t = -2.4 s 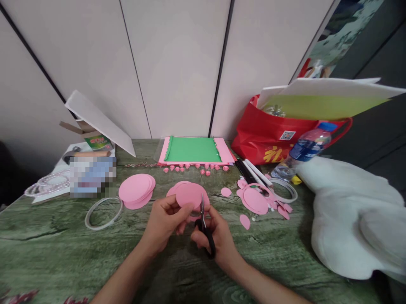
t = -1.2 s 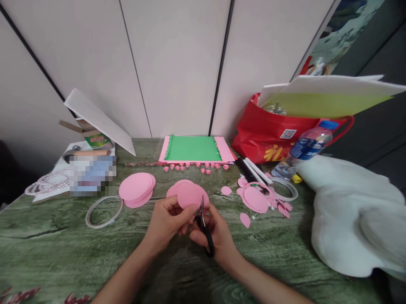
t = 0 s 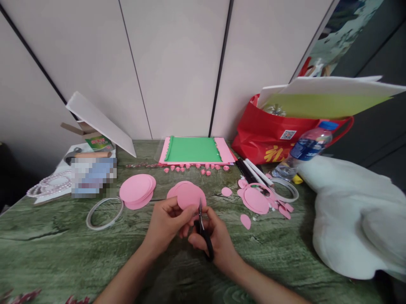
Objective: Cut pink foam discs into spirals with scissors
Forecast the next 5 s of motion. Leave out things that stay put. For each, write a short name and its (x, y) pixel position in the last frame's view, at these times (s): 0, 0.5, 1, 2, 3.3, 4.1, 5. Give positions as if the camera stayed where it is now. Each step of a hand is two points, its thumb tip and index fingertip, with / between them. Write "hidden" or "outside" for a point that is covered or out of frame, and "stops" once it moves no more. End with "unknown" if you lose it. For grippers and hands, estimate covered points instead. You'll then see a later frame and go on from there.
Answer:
left hand: (198, 206)/(193, 217) (198, 208)/(192, 218) (196, 206)/(188, 216) (199, 208)/(193, 221) (193, 200)/(189, 210) (196, 205)/(189, 217) (190, 199)/(185, 210)

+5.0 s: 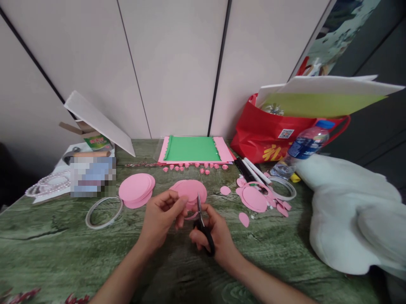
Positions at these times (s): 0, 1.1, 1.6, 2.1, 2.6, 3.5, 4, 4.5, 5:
left hand: (189, 198)/(184, 209) (193, 204)/(189, 216) (191, 201)/(186, 214) (192, 202)/(188, 217) stops

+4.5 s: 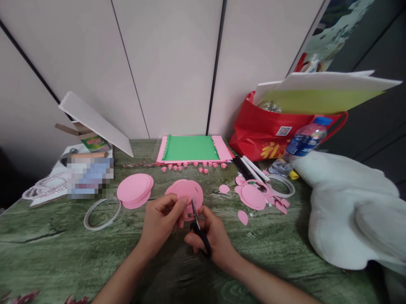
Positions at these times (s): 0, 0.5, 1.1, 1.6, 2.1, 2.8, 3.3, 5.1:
black-handled scissors: (196, 224) (197, 222) (197, 221) (197, 224) (197, 223) (207, 209) (219, 193) (199, 181)
pink foam disc: (189, 198) (188, 198) (188, 200) (186, 205) (189, 205) (211, 198) (200, 211) (196, 198)
small pink foam offcut: hidden hidden hidden hidden hidden (168, 184) (171, 196) (171, 186)
left hand: (188, 200)/(185, 216) (188, 200)/(184, 217) (188, 200)/(183, 216) (185, 198)/(183, 213) (189, 202)/(185, 216) (168, 184)/(171, 196) (174, 191)/(176, 200) (170, 191)/(173, 194)
right hand: (182, 239)/(192, 221) (183, 237)/(194, 220) (183, 237)/(195, 219) (183, 237)/(196, 219) (182, 237)/(192, 217) (194, 208)/(198, 204) (206, 193)/(212, 191) (188, 180)/(192, 176)

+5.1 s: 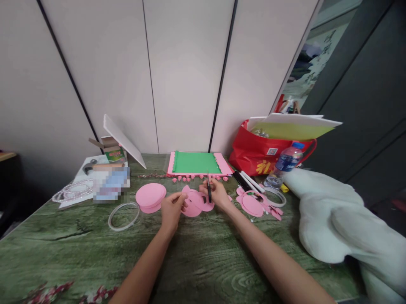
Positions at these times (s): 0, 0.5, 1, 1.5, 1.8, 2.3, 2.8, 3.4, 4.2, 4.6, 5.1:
black-handled scissors: (209, 188) (233, 180) (204, 210) (203, 206) (207, 208) (215, 205) (222, 204) (214, 210) (208, 216) stops
pink foam disc: (207, 203) (205, 201) (203, 200) (190, 203) (193, 202) (193, 202) (193, 202) (193, 202) hidden hidden hidden
pink foam disc: (150, 194) (150, 194) (150, 194) (151, 194) (152, 193) (188, 195) (200, 201) (185, 183) (195, 189) (191, 191) (191, 196)
small pink foam offcut: (186, 192) (227, 188) (238, 209) stops
left hand: (187, 194)/(188, 197) (174, 195)/(175, 191) (161, 196)/(155, 198) unknown
right hand: (200, 187)/(203, 184) (227, 186)/(227, 182) (208, 216)/(202, 208) (202, 210)/(199, 203) (202, 210)/(201, 203) (204, 208)/(209, 200) (211, 201)/(216, 197) (203, 211)/(203, 205) (200, 227)/(201, 214) (202, 224)/(202, 213) (203, 222)/(204, 215)

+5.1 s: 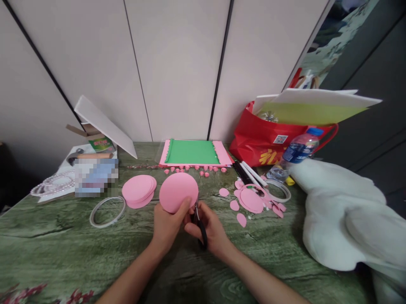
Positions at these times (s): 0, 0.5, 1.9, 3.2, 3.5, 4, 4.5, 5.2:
black-handled scissors: (197, 220) (199, 221) (200, 218) (202, 217) stops
pink foam disc: (178, 193) (180, 194) (181, 192) (184, 189) (185, 187) (187, 189) stops
right hand: (186, 228)/(191, 216) (185, 226)/(193, 218) (187, 231)/(194, 217) (190, 222)/(195, 213) (188, 220)/(195, 216) (191, 221)/(195, 210) stops

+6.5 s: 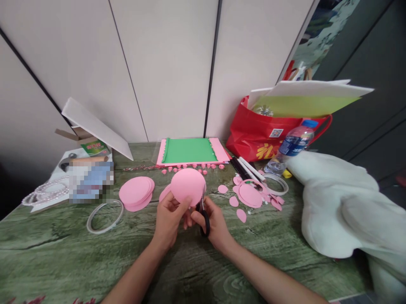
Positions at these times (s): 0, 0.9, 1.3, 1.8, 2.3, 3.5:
left hand: (193, 198)/(190, 197) (193, 201)/(191, 217) stops

